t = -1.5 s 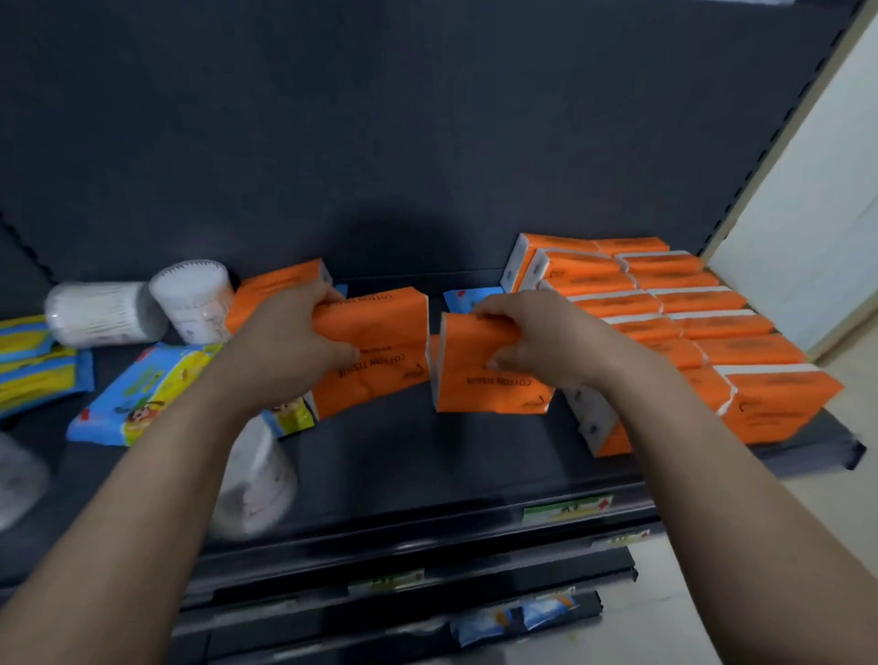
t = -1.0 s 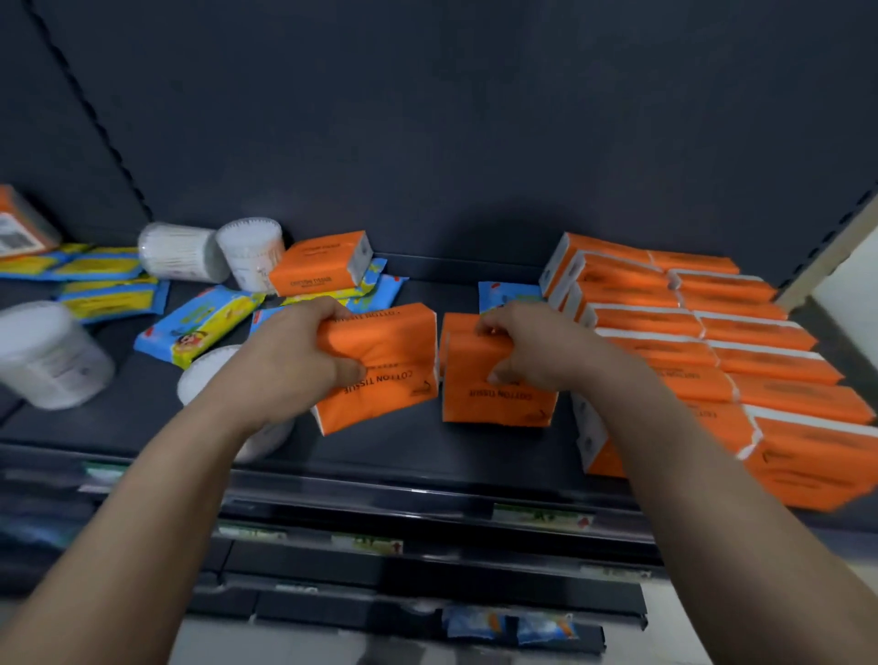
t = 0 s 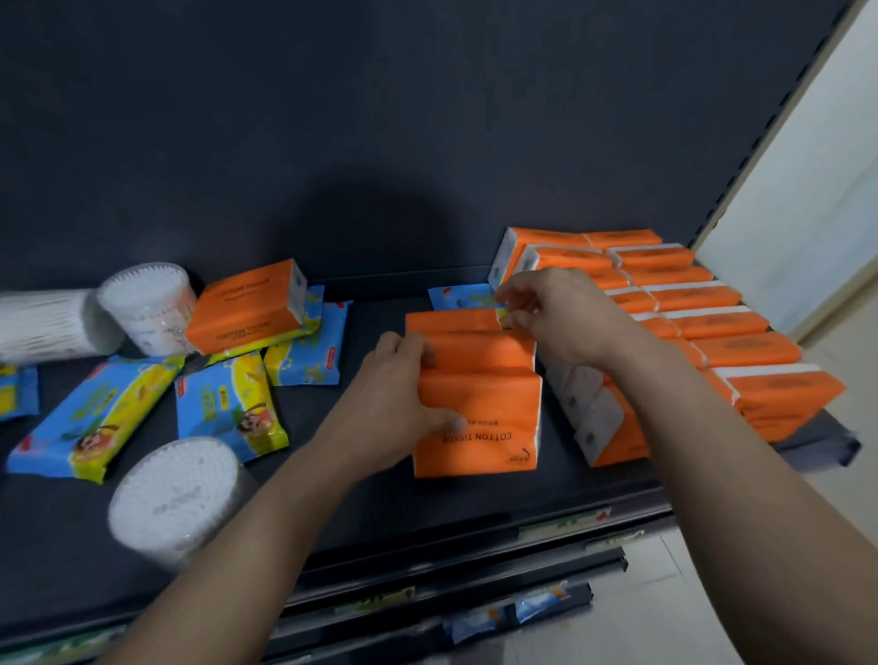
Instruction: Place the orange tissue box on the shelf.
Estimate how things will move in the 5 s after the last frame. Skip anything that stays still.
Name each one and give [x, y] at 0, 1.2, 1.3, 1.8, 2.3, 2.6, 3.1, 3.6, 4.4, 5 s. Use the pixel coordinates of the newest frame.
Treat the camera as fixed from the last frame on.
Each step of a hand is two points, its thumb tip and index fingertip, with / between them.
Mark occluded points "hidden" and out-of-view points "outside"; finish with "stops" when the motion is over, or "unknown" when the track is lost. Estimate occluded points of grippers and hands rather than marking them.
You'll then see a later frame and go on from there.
orange cotton tissue pack: [477, 422] [466, 452] [466, 452] [466, 452] [466, 452] [466, 452] [466, 452] [466, 452] hidden hidden
blue and yellow wet wipe pack: [462, 298] [470, 306] [470, 307] [471, 309] [416, 264] [400, 238] [406, 247] [414, 246] outside outside
blue and yellow wet wipe pack: [310, 348] [310, 348] [310, 348] [310, 348] [309, 344] [312, 346] [323, 352] [326, 347] outside outside
left hand: [473, 414]/[441, 347] [379, 300]/[361, 283] [382, 302]/[363, 285] [374, 327]/[348, 311] [340, 339]/[315, 329] [336, 347]/[307, 344] [343, 360]/[293, 345] [341, 339]/[318, 335] outside unknown
right hand: [511, 307]/[495, 287] [466, 299]/[456, 294] [463, 289]/[452, 286] [461, 311]/[463, 296] [403, 260]/[406, 247] [387, 222]/[394, 204] [390, 226]/[395, 209] [391, 223]/[389, 203] outside outside

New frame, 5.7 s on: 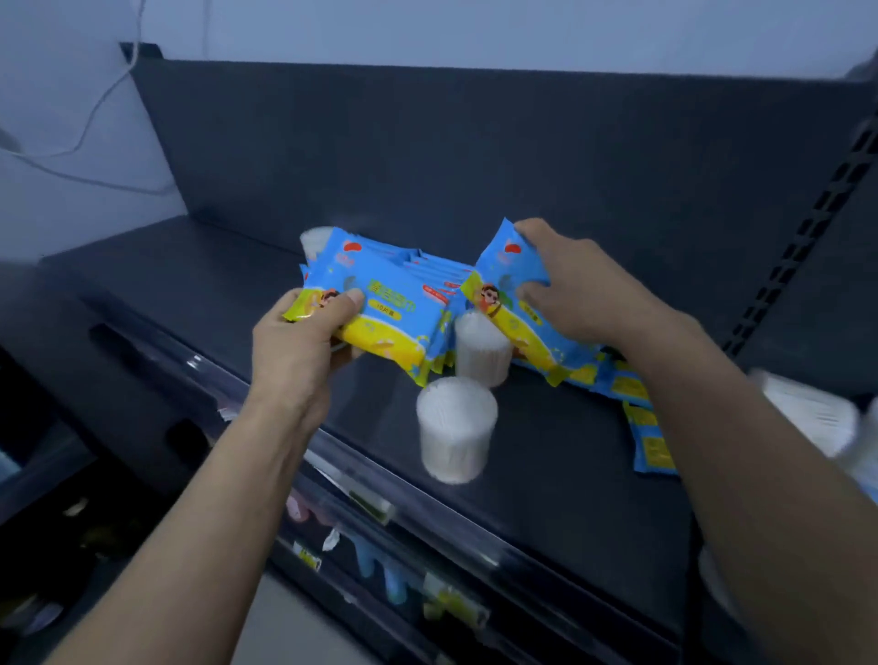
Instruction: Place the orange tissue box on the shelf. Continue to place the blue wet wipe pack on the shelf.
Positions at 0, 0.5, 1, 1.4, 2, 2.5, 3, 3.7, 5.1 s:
blue and yellow wet wipe pack: [524, 302] [507, 329] [449, 339] [391, 341] stops
blue and yellow wet wipe pack: [373, 304] [398, 314] [349, 335] [313, 312] [325, 310] [325, 310] [325, 310] [325, 310] hidden
orange cotton tissue pack: [559, 320] [559, 320] [559, 320] [559, 320] [559, 320] [559, 320] [559, 320] [559, 390] [556, 402]
left hand: [364, 295]/[343, 295] [385, 322]/[383, 298] [332, 346]/[341, 319] [293, 322]/[293, 298] [319, 291]/[317, 244] [449, 306]/[458, 285] [508, 317]/[517, 297] [521, 298]/[531, 283] [566, 403]/[587, 378]
right hand: [521, 279]/[513, 226] [496, 314]/[496, 301] [425, 326]/[432, 309] [383, 324]/[381, 306] [408, 284]/[418, 279] [558, 328]/[572, 314] [619, 352]/[628, 325] [574, 325]/[585, 329] [733, 365]/[728, 341]

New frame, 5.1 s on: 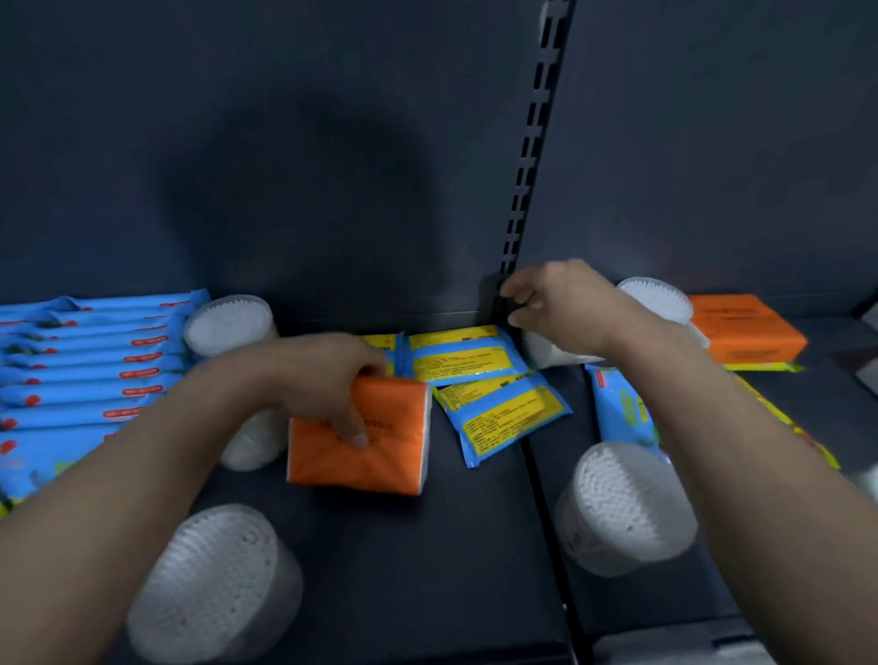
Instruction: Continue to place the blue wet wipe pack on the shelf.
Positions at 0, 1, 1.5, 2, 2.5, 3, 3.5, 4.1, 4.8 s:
orange cotton tissue pack: [361, 435] [771, 325] [797, 354] outside outside outside outside outside outside
orange cotton tissue pack: [744, 329] [748, 330] [739, 338] outside outside outside outside stops
left hand: [370, 443]/[383, 390] [772, 340]/[759, 285] [784, 364]/[762, 318] outside outside outside outside outside [778, 404]/[757, 362]
right hand: [511, 311]/[498, 284] [757, 334]/[742, 274] [748, 365]/[729, 291] outside outside outside/[863, 278] outside outside [777, 338]/[745, 303]

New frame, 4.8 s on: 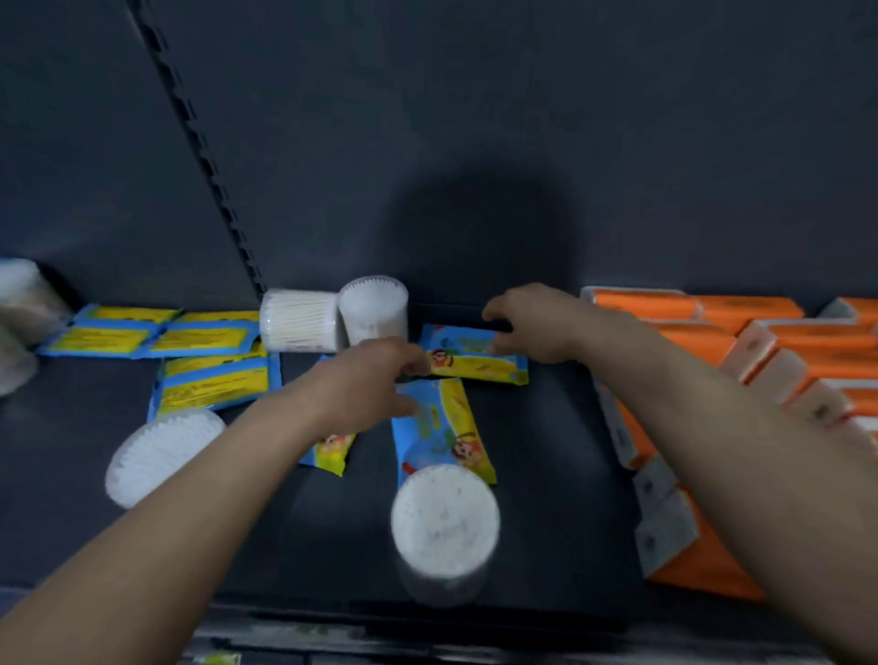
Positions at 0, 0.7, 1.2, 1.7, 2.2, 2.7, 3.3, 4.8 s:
blue and yellow wet wipe pack: [475, 355] [495, 363] [537, 302] [152, 259] outside outside outside outside
blue and yellow wet wipe pack: [442, 429] [425, 439] [430, 370] outside outside outside outside outside
left hand: [423, 403]/[434, 363] [447, 445]/[396, 422] [426, 370]/[414, 352] outside outside outside outside outside
right hand: [484, 345]/[482, 311] [494, 368]/[512, 337] [545, 291]/[534, 255] [201, 246]/[172, 208] outside outside outside outside

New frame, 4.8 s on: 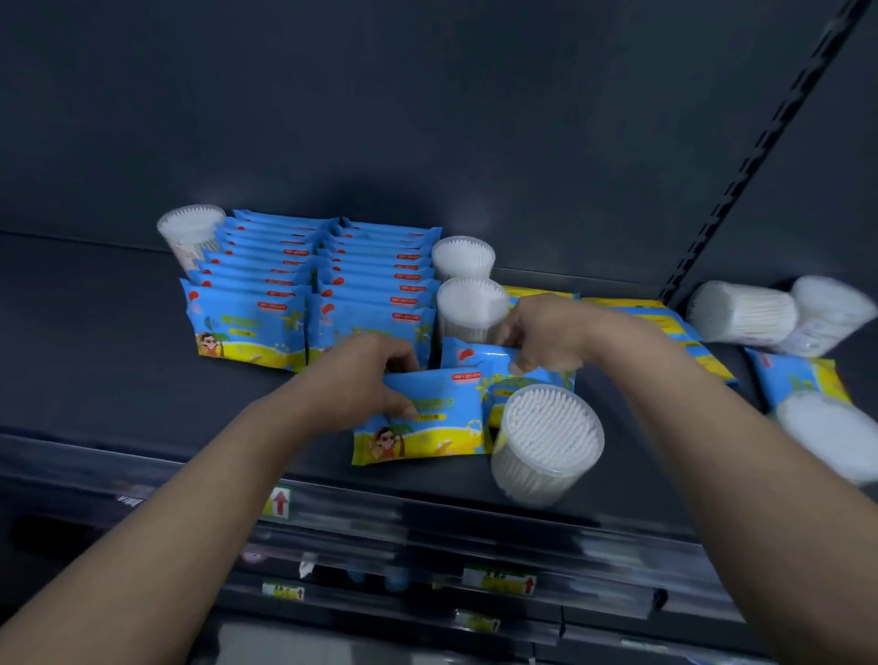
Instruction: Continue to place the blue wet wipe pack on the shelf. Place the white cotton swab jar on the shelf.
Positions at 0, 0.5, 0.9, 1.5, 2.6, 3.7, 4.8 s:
blue and yellow wet wipe pack: [505, 378] [503, 378] [475, 376] [340, 353] [350, 377] hidden hidden
blue and yellow wet wipe pack: [420, 415] [433, 427] [408, 424] [206, 346] [196, 397] hidden hidden
white cotton swab jar: [830, 439] [830, 439] [830, 439] [830, 439] [830, 439] [829, 456] outside
left hand: [417, 415]/[415, 385] [420, 421]/[419, 395] [388, 416]/[390, 392] [208, 349]/[211, 326] [370, 298]/[372, 284] outside/[869, 370] outside
right hand: [508, 369]/[492, 351] [504, 366]/[495, 355] [464, 364]/[452, 350] [361, 335]/[360, 317] [477, 283]/[478, 258] outside outside

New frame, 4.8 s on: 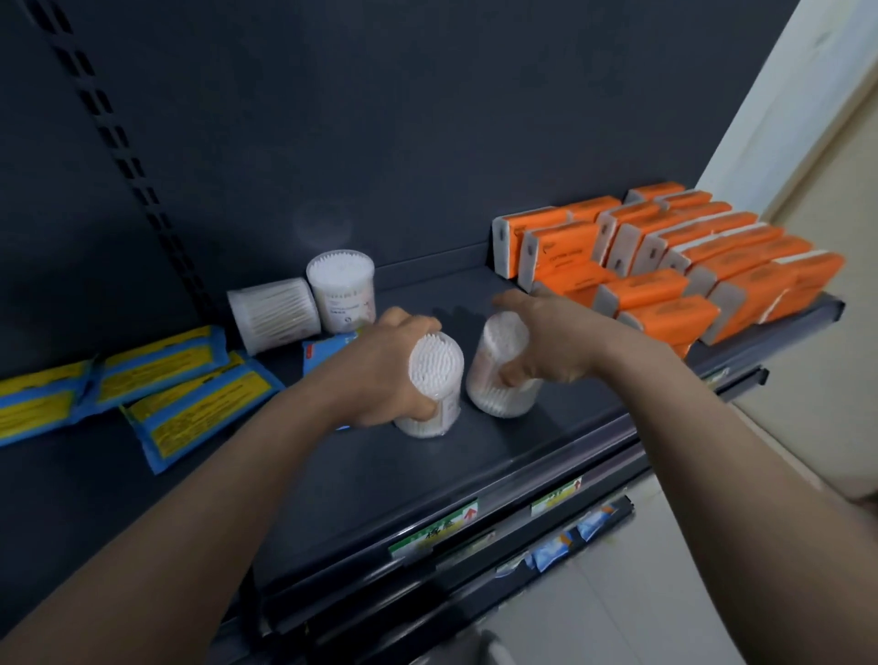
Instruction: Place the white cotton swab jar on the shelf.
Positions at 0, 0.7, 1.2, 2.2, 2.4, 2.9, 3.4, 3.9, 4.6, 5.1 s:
white cotton swab jar: [429, 384] [424, 343] [426, 343] [415, 343] stops
white cotton swab jar: [503, 365] [495, 319] [483, 318] [472, 315] stops
white cotton swab jar: [274, 314] [274, 314] [274, 314] [277, 314] [281, 316] [321, 300] [371, 283] [376, 282] [378, 274] [378, 274]
white cotton swab jar: [343, 291] [343, 291] [343, 291] [340, 291] [346, 292] [394, 270] [430, 267] [428, 268] [435, 262] [435, 262]
left hand: [438, 405]/[443, 314] [453, 347]/[410, 277] [432, 353]/[419, 282] [282, 323]/[261, 295] [280, 334]/[248, 290] [329, 289]/[289, 269] [394, 274]/[348, 237] [386, 283]/[361, 251] [206, 359]/[199, 343] [103, 403]/[98, 378]
right hand: [495, 380]/[490, 294] [476, 339]/[452, 262] [488, 329]/[439, 272] [331, 303]/[314, 247] [347, 302]/[309, 247] [383, 268]/[389, 224] [427, 273]/[420, 221] [428, 274]/[432, 238] [287, 333]/[259, 306] [224, 374]/[218, 355]

